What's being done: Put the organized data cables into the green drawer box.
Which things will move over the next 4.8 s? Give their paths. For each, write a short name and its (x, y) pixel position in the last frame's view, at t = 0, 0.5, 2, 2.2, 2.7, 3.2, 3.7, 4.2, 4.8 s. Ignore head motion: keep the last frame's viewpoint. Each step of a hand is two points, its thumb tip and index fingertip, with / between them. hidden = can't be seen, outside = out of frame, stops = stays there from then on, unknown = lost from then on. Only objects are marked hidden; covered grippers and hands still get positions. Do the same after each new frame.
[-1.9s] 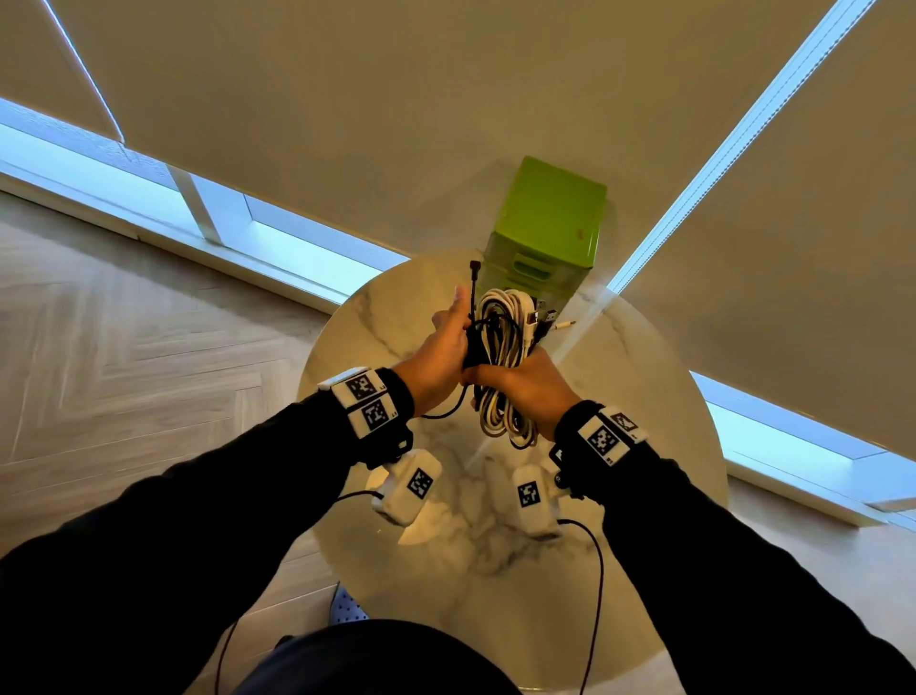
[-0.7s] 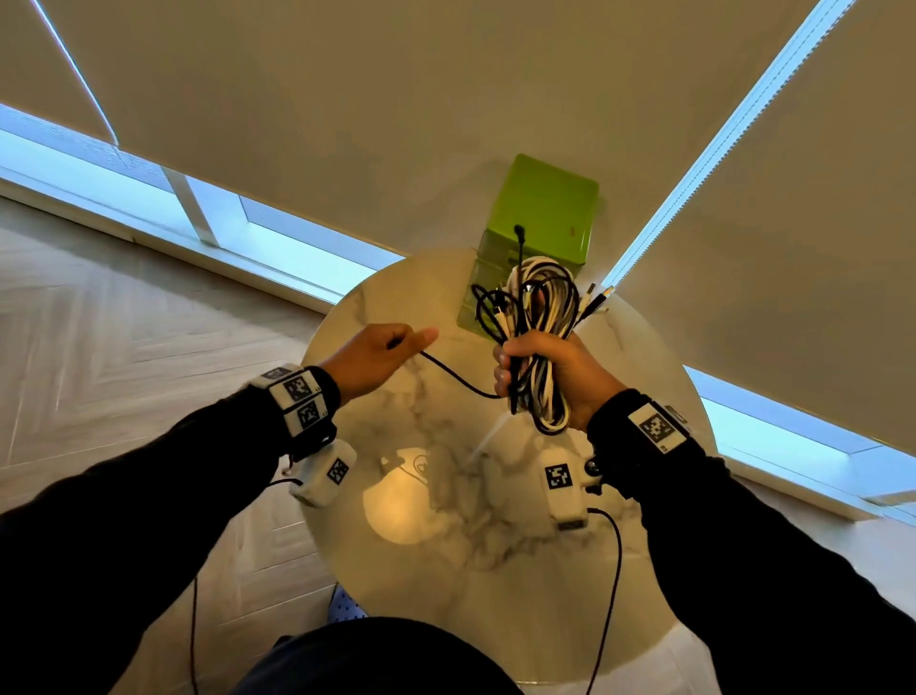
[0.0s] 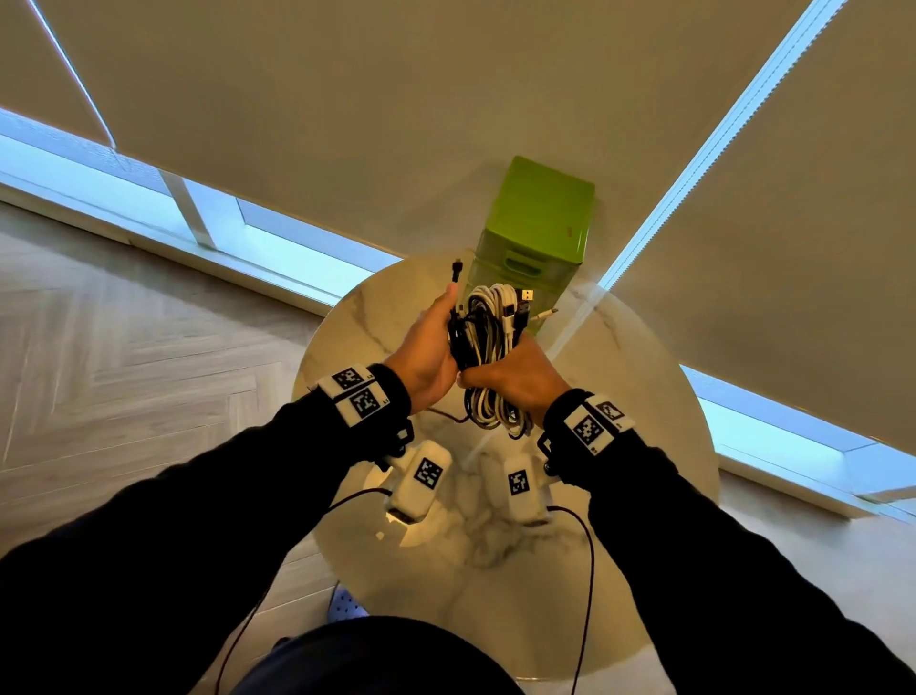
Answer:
bundle of black and white cables: (491, 348) (521, 330) (500, 354) (501, 358) (533, 391) (548, 392) (551, 399) (529, 415) (493, 359)
translucent drawer with green handle: hidden hidden hidden hidden (501, 320) (495, 330) (489, 343) (480, 370) (476, 367)
left hand: (457, 287)/(496, 301) (468, 364)/(480, 367) (469, 311)/(464, 316) (462, 298)/(494, 310) (469, 336)/(487, 354) (491, 327)/(501, 334) (482, 354)/(493, 360) (461, 409)/(477, 415) (445, 370)/(443, 349)
right hand: (454, 378)/(461, 341) (485, 340)/(490, 338) (463, 374)/(480, 332) (468, 382)/(473, 343) (502, 405)/(505, 386) (523, 403)/(525, 380) (526, 411)/(527, 391) (506, 429)/(509, 412) (465, 355)/(485, 364)

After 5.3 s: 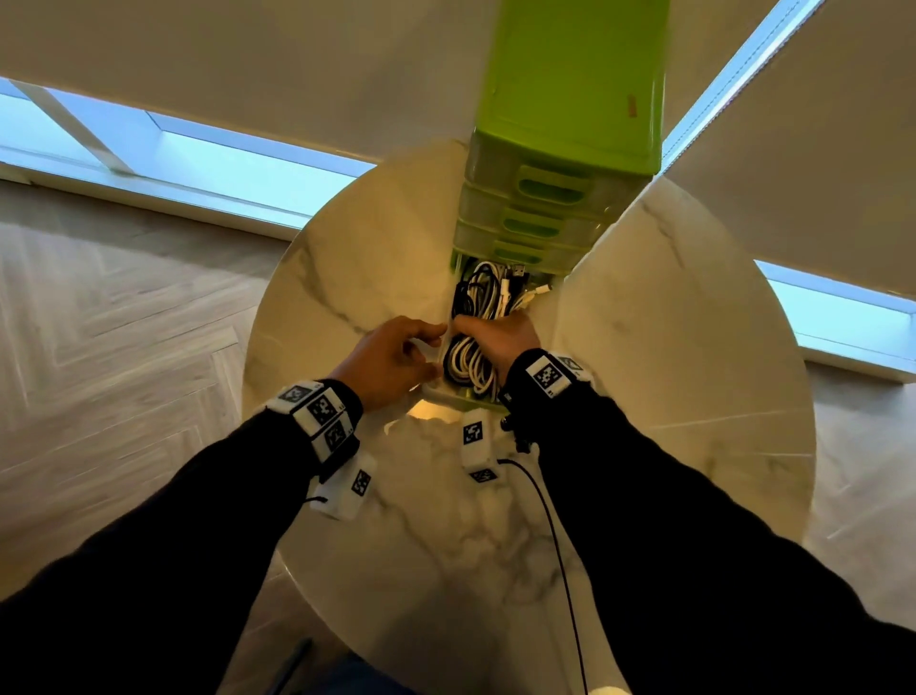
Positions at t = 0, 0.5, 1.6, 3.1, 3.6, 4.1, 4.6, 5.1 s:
bundle of black and white cables: (482, 318) (482, 348) (499, 336) (485, 337) (481, 332) (482, 318) (490, 316) (489, 302)
translucent drawer with green handle: (475, 341) (488, 347) (488, 347) (488, 347) (488, 347) (486, 334) (496, 331) (494, 317)
left hand: (439, 364)/(444, 329) (521, 310)/(491, 293) (500, 341)/(509, 304) (496, 332)/(498, 282) (482, 316)/(479, 276) (485, 297)/(457, 205) (483, 248)/(459, 198) (483, 246)/(466, 190)
right hand: (445, 317)/(471, 319) (462, 325)/(495, 316) (537, 344)/(532, 327) (448, 415)/(511, 305) (446, 401)/(511, 306) (465, 405)/(509, 291) (493, 405)/(515, 288) (486, 371)/(514, 278)

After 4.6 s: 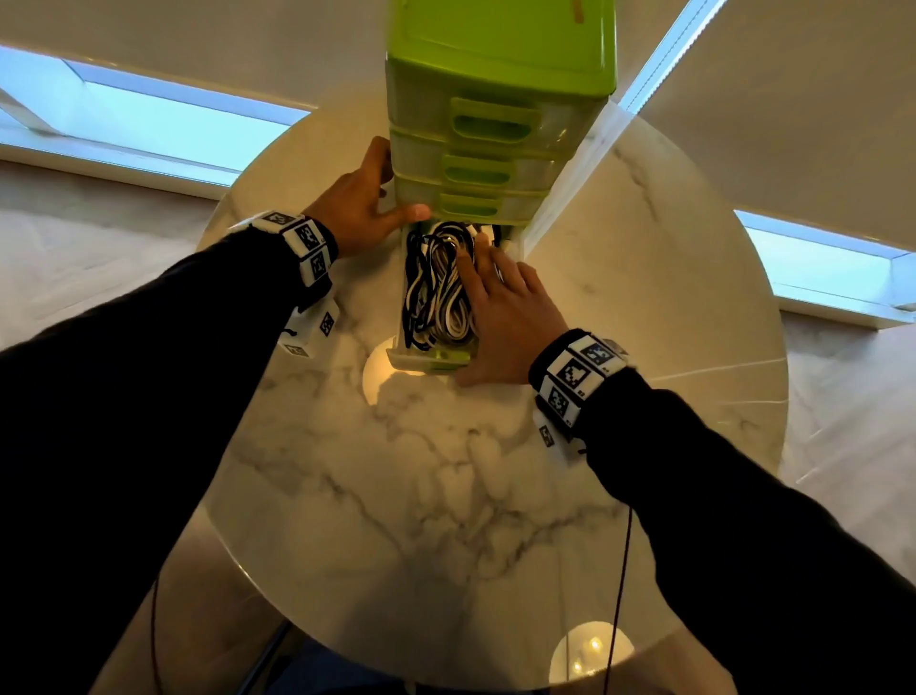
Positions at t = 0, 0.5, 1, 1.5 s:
bundle of black and white cables: (441, 284) (440, 268) (441, 257) (464, 238)
translucent drawer with green handle: (447, 301) (445, 285) (450, 273) (458, 252)
left hand: (430, 206)/(402, 147) (430, 204)/(408, 137) (438, 208)/(408, 132) (441, 227)/(406, 142)
right hand: (448, 380)/(469, 251) (440, 344)/(468, 239) (437, 324)/(459, 243) (474, 275)/(525, 232)

